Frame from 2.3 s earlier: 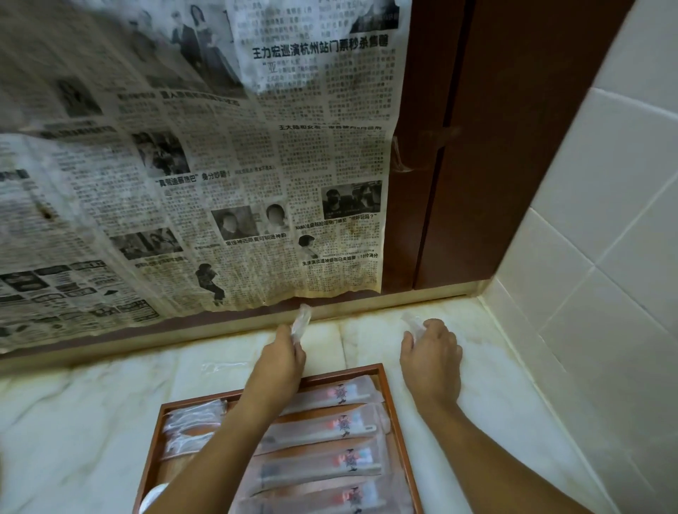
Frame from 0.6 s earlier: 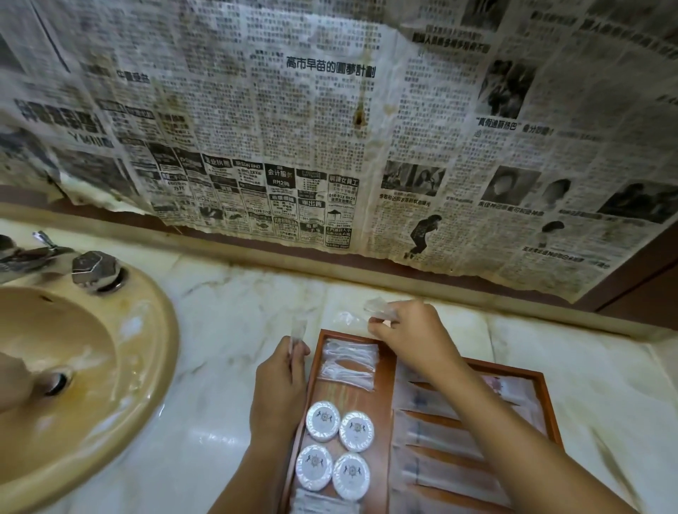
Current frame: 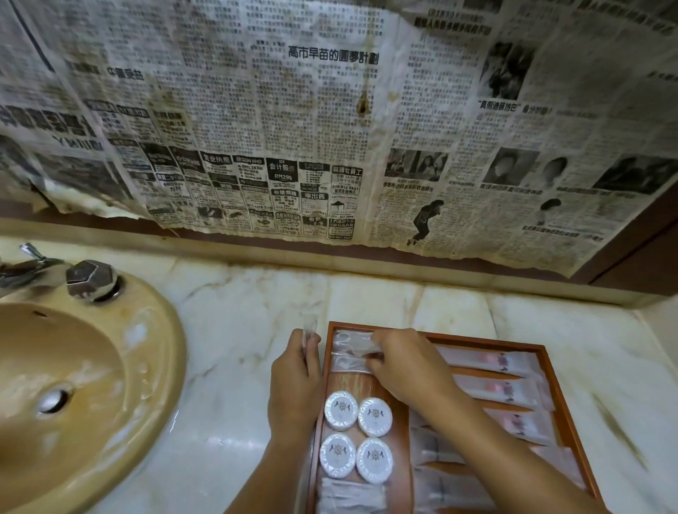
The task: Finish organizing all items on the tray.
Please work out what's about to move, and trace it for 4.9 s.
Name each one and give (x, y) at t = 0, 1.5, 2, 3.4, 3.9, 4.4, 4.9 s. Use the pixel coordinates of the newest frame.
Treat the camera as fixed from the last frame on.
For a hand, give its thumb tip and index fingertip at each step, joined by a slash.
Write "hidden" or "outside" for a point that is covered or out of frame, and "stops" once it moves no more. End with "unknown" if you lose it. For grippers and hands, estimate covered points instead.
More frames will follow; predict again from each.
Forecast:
clear floss pick packet: (366, 344) (352, 342) (371, 326) (353, 347) (345, 343) (342, 343) hidden
clear floss pick packet: (309, 329) (311, 329) (312, 324) (311, 328) (312, 328) (318, 328) (323, 335)
left hand: (312, 336)/(318, 350) (311, 336)/(319, 348) (311, 336)/(320, 347) (311, 336)/(320, 346) (311, 337)/(319, 348) (316, 335)/(320, 354) (327, 339)/(324, 363)
right hand: (369, 357)/(375, 355) (355, 346)/(352, 348) (366, 329)/(368, 336) (368, 340)/(359, 344) (355, 352)/(350, 349) (349, 347)/(350, 341) (330, 329)/(326, 329)

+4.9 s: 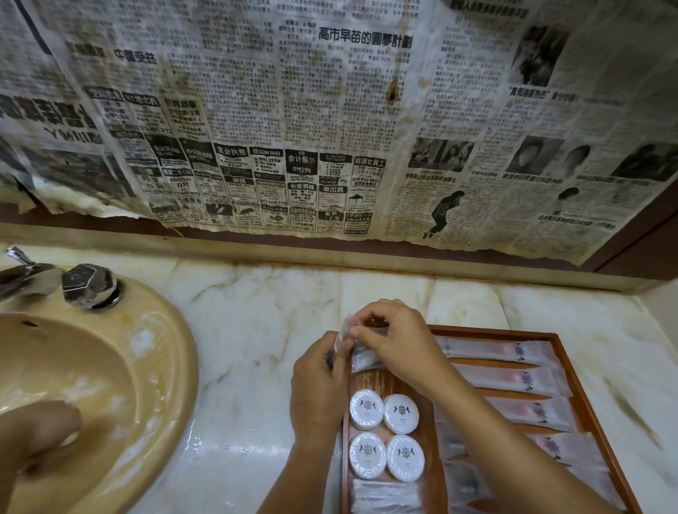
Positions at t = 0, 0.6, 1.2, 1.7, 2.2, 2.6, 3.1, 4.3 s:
clear floss pick packet: (345, 332) (398, 313) (372, 334) (369, 336) (369, 333) (371, 331) (371, 340) hidden
clear floss pick packet: hidden (323, 343) (324, 336) (322, 339) (322, 335) (321, 337) (321, 337) (374, 326)
left hand: (349, 336)/(347, 361) (325, 346)/(324, 345) (327, 339)/(327, 347) (326, 339)/(327, 347) (325, 340)/(327, 348) (325, 340)/(327, 346) (326, 337)/(330, 343) (348, 316)/(351, 298)
right hand: (352, 326)/(348, 326) (400, 284)/(381, 291) (368, 315)/(358, 324) (364, 323)/(355, 324) (365, 316)/(358, 320) (365, 312)/(361, 316) (368, 325)/(362, 325) (397, 323)/(388, 325)

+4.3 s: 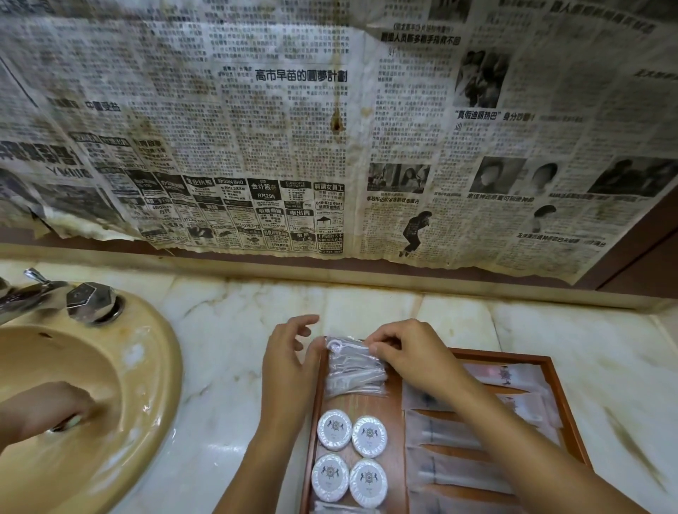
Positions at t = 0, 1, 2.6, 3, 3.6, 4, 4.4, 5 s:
clear floss pick packet: (347, 347) (368, 354) hidden hidden hidden hidden hidden hidden
left hand: (319, 336)/(321, 319) (352, 378)/(351, 345) outside/(321, 485) unknown
right hand: (371, 344)/(363, 345) (404, 350)/(401, 325) outside/(399, 478) unknown

